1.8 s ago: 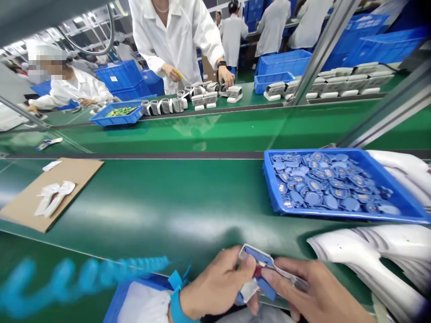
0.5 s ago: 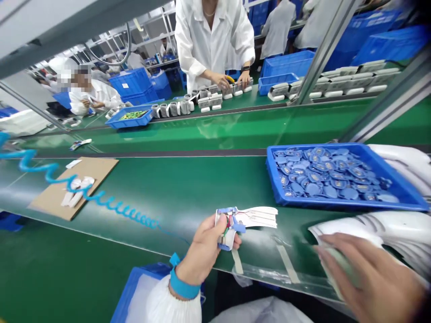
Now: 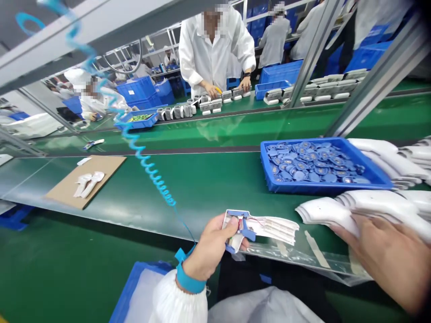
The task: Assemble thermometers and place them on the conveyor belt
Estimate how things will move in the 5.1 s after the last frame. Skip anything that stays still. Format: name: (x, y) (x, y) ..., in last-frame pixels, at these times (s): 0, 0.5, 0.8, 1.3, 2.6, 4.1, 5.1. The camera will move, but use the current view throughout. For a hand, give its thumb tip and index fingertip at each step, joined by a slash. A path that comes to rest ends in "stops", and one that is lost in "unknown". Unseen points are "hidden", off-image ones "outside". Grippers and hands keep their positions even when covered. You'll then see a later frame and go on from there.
thermometer body with blue display: (255, 229) (243, 207) (250, 204) hidden (228, 177) (247, 184) (237, 189)
white thermometer half shell: (293, 210) (271, 220) (256, 212) hidden (231, 178) (250, 182) (239, 189)
left hand: (243, 214)/(247, 223) (243, 204)/(249, 210) (254, 213)/(251, 214) (260, 221)/(264, 219) (236, 187)/(231, 188) (236, 177)/(236, 183) (224, 163)/(228, 184)

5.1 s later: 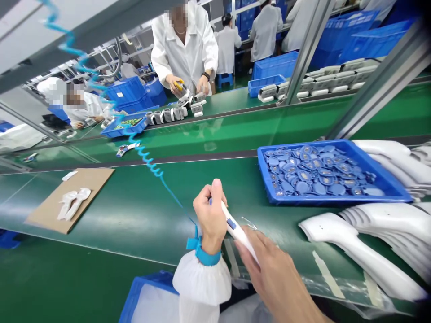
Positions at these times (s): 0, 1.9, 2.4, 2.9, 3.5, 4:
thermometer body with blue display: (232, 226) (192, 122) stops
white thermometer half shell: (236, 225) (194, 122) stops
thermometer body with blue display: (128, 148) (128, 148) (153, 133) (176, 135) (267, 250) (263, 250)
left hand: (218, 182)/(224, 206) (182, 129)/(182, 136) (166, 148)/(160, 147) (165, 146)/(160, 149) (255, 250)/(241, 232) (266, 252)/(261, 248)

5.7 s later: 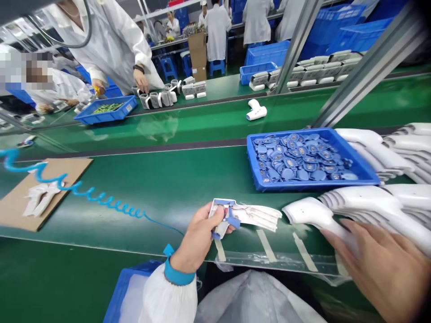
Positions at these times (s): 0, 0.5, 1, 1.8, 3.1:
thermometer body with blue display: (241, 216) (244, 223) (254, 232) (270, 255) hidden
white thermometer half shell: hidden (280, 237) (264, 244) (265, 262) hidden
left hand: (228, 204)/(231, 211) (235, 204)/(244, 214) (260, 240)/(251, 230) (249, 261)/(248, 229) (264, 267)/(261, 246)

